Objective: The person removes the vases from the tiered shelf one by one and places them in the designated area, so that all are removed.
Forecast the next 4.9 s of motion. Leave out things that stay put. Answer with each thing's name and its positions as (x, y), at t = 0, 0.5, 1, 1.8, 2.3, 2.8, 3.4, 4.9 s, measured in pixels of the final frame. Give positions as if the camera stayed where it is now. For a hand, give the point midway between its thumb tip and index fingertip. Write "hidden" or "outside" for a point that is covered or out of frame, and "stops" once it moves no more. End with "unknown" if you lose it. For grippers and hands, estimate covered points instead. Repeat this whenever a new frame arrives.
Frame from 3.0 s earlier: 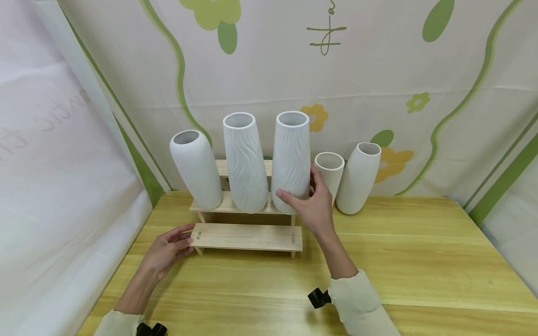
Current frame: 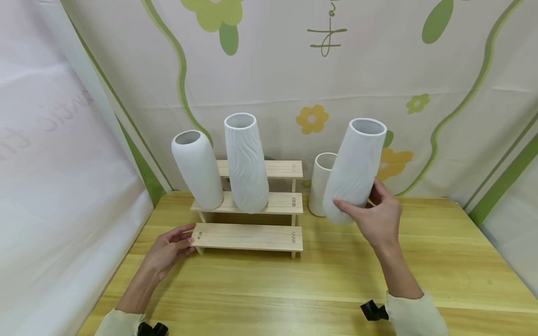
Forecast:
tall white wavy-textured vase: (353, 172) (377, 173) (395, 172) (412, 172) (417, 170) (413, 172) (399, 175) (399, 178)
right hand: (348, 188) (370, 188) (386, 190) (406, 187) (411, 183) (406, 182) (397, 184) (398, 186)

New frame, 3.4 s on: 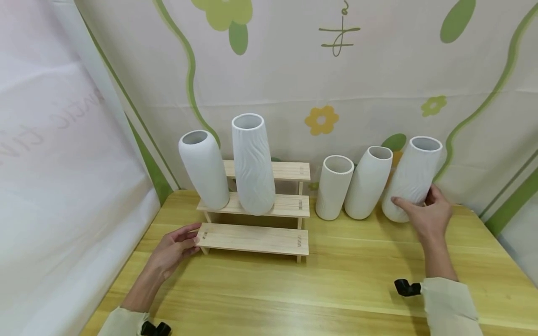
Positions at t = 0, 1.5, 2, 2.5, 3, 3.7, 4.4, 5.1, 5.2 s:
right hand: (409, 189) (409, 191) (409, 191) (411, 189) (423, 181) (405, 169) (353, 166) (302, 172) (296, 173)

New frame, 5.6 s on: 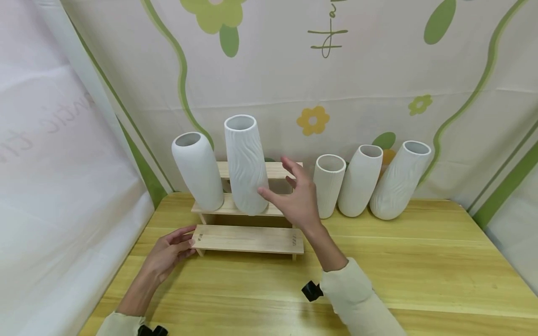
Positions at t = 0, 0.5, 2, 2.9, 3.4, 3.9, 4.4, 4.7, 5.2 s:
tall white wavy-textured vase: (246, 165) (247, 165) (259, 170) (273, 181) (282, 187) (294, 191) (313, 197) (325, 201) (344, 203)
right hand: (270, 173) (253, 172) (259, 184) (274, 197) (285, 203) (297, 209) (316, 214) (327, 217) (346, 218)

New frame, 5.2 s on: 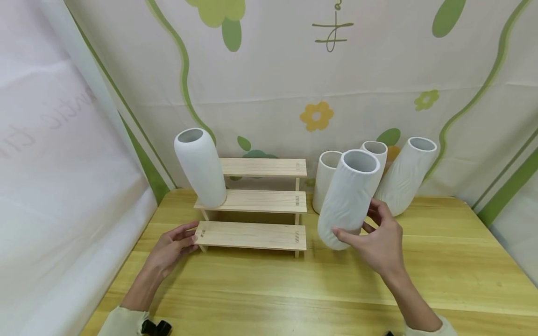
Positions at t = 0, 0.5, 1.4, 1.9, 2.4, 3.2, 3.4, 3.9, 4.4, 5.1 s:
tall white wavy-textured vase: (347, 201) (354, 200) (360, 200) stops
right hand: (349, 216) (358, 212) (363, 211) (363, 211) (368, 208) (360, 206) (340, 201) (292, 185) (258, 168) (222, 160)

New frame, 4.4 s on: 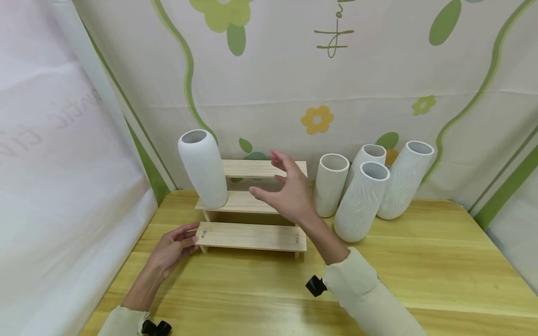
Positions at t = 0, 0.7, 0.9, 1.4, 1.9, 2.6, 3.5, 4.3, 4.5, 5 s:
smooth white round-shouldered vase: (203, 169) (203, 169) (203, 169) (203, 169) (203, 169) (206, 170) (227, 178) (256, 182) (264, 183) (278, 185)
right hand: (261, 169) (225, 161) (221, 162) (216, 166) (204, 173) (207, 176) (229, 185) (258, 189) (266, 191) (278, 196)

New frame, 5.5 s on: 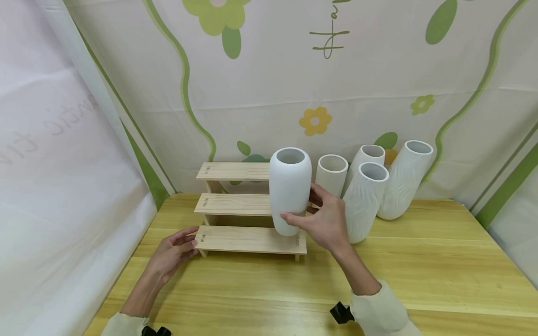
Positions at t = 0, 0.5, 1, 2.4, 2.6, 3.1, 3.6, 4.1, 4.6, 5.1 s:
smooth white round-shouldered vase: (289, 190) (298, 198) (308, 202) (346, 224) (356, 227) (381, 231) (398, 232) (410, 230) (414, 224) (413, 211)
right hand: (289, 200) (299, 208) (310, 212) (348, 235) (359, 238) (383, 244) (398, 246) (410, 242) (416, 236) (413, 223)

